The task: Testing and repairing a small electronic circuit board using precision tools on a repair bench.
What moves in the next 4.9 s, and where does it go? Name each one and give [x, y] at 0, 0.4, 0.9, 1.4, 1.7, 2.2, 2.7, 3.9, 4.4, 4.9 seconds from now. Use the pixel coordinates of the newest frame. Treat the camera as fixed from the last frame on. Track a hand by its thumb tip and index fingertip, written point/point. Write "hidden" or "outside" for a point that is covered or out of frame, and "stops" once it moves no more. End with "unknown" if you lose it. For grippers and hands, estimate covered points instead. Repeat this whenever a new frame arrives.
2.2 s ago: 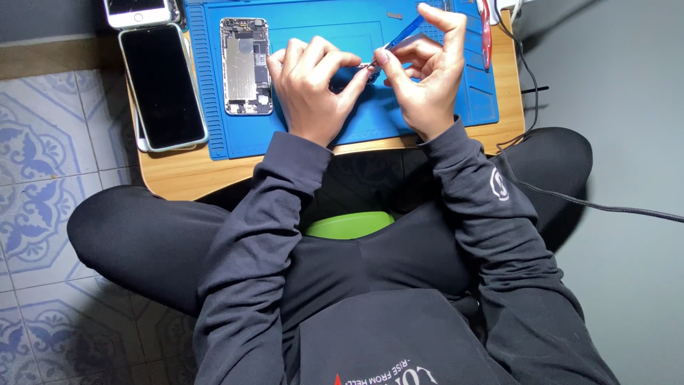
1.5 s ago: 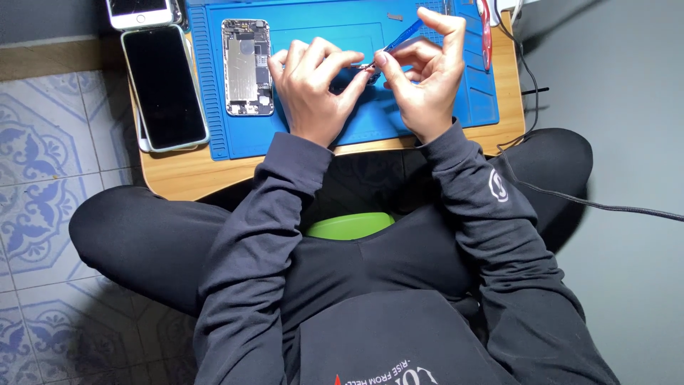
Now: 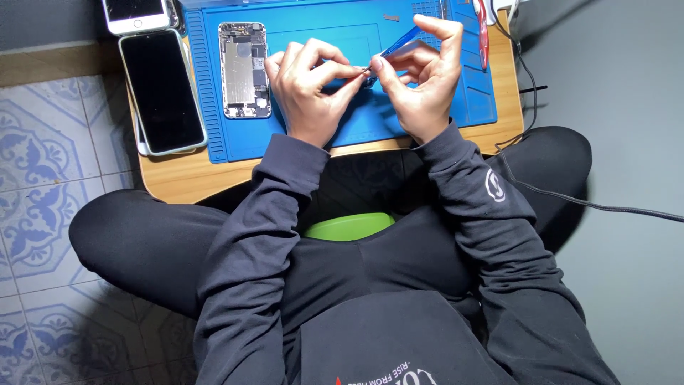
blue precision screwdriver: [397, 45] [397, 45] [396, 46] [397, 44] [395, 44] [390, 48] [385, 46] [378, 41] [377, 44] [378, 47]
right hand: [374, 59]/[415, 27] [373, 59]/[415, 27] [373, 59]/[414, 28] [375, 57]/[416, 27] [378, 56]/[413, 23] [373, 60]/[404, 27] [370, 60]/[397, 25] [383, 34]/[377, 20] [377, 32]/[381, 28] [372, 35]/[379, 31]

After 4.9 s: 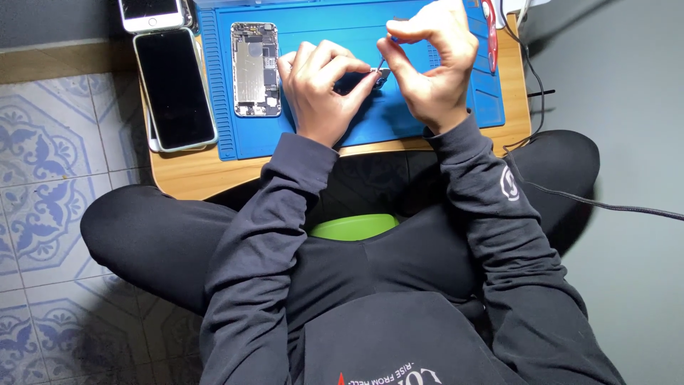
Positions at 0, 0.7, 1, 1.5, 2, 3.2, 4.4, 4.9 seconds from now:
blue precision screwdriver: [389, 46] [386, 42] [440, 9] [410, 76] [406, 78] [394, 85] [405, 73] [435, 43]
left hand: [380, 66]/[365, 72] [379, 65]/[366, 72] [378, 65]/[364, 72] [373, 62]/[363, 69] [374, 61]/[364, 67] [364, 101]/[358, 42] [359, 75]/[342, 74] [362, 79]/[345, 79]
right hand: [383, 35]/[390, 30] [378, 39]/[388, 27] [433, 21]/[434, 3] [387, 78]/[389, 77] [387, 81]/[387, 80] [379, 68]/[383, 73] [384, 74]/[381, 73] [419, 50]/[409, 29]

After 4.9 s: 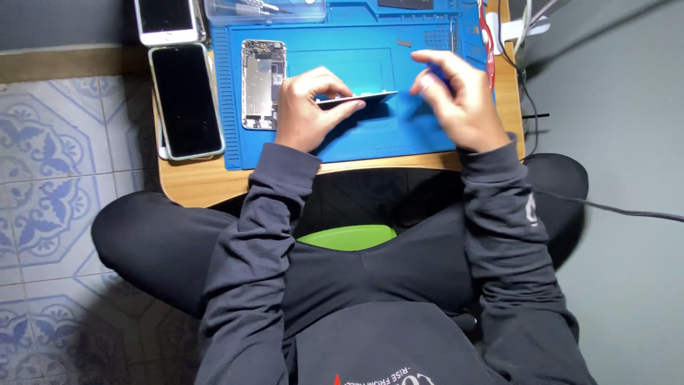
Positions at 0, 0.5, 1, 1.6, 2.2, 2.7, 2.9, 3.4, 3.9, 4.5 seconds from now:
phone screen assembly: [354, 98] [349, 101] [340, 106] [360, 98] [365, 103] stops
curved metal tweezers: [453, 38] [453, 38] [453, 38] hidden hidden [454, 31] [455, 33] [473, 28] [466, 16] [472, 15]
left hand: [367, 101]/[351, 101] [362, 102]/[355, 101] [357, 107]/[350, 102] [371, 101]/[356, 101] [372, 95]/[362, 103] [370, 92]/[360, 102] [369, 90]/[359, 102] [370, 91]/[362, 100] stops
right hand: [421, 78]/[412, 58] outside outside [449, 37]/[450, 36] [460, 39]/[446, 39] [440, 31]/[441, 36] [440, 38]/[448, 41] [462, 4]/[459, 25] [451, 1]/[456, 11] outside/[453, 5]

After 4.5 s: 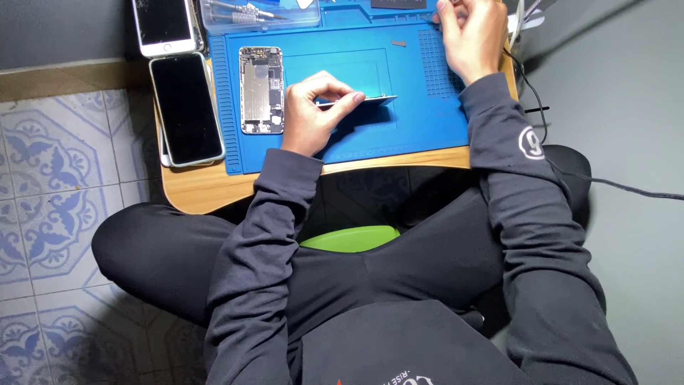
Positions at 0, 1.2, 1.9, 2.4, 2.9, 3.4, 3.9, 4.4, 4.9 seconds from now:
curved metal tweezers: [460, 12] [410, 56] [402, 103] [402, 92] [401, 79] [394, 82] stops
right hand: outside/[441, 3] [390, 59]/[388, 65] [379, 97]/[377, 95] [375, 93]/[380, 86] [378, 78]/[375, 88] stops

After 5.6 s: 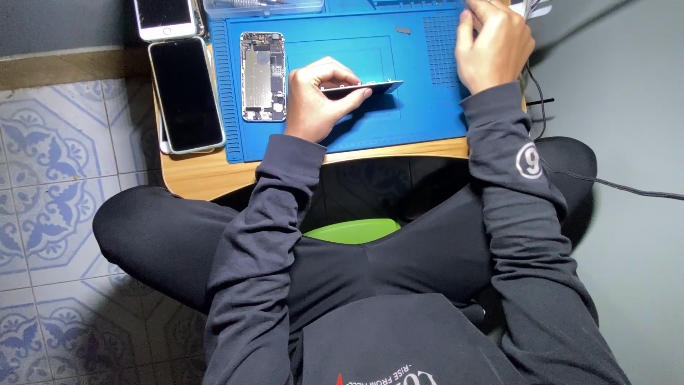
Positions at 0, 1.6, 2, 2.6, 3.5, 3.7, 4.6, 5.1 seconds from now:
blue precision screwdriver: hidden hidden hidden [416, 40] [423, 17] [391, 43] [385, 54] [379, 58]
curved metal tweezers: [471, 11] [449, 32] stops

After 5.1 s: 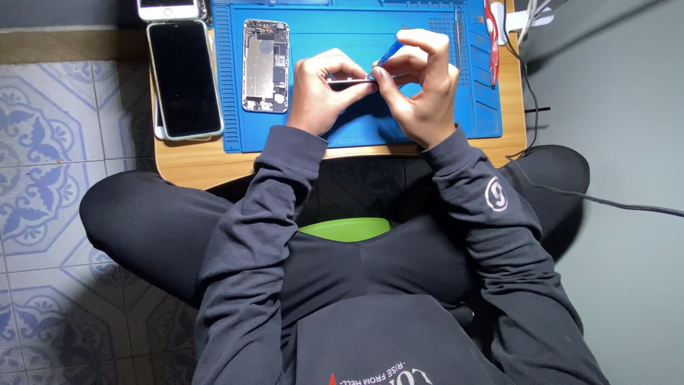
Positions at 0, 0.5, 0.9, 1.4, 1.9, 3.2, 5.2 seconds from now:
right hand: [375, 69]/[402, 38] [374, 62]/[386, 50] [377, 50]/[382, 45] [378, 54]/[378, 49] [377, 48]/[379, 40] [378, 50]/[385, 40] outside

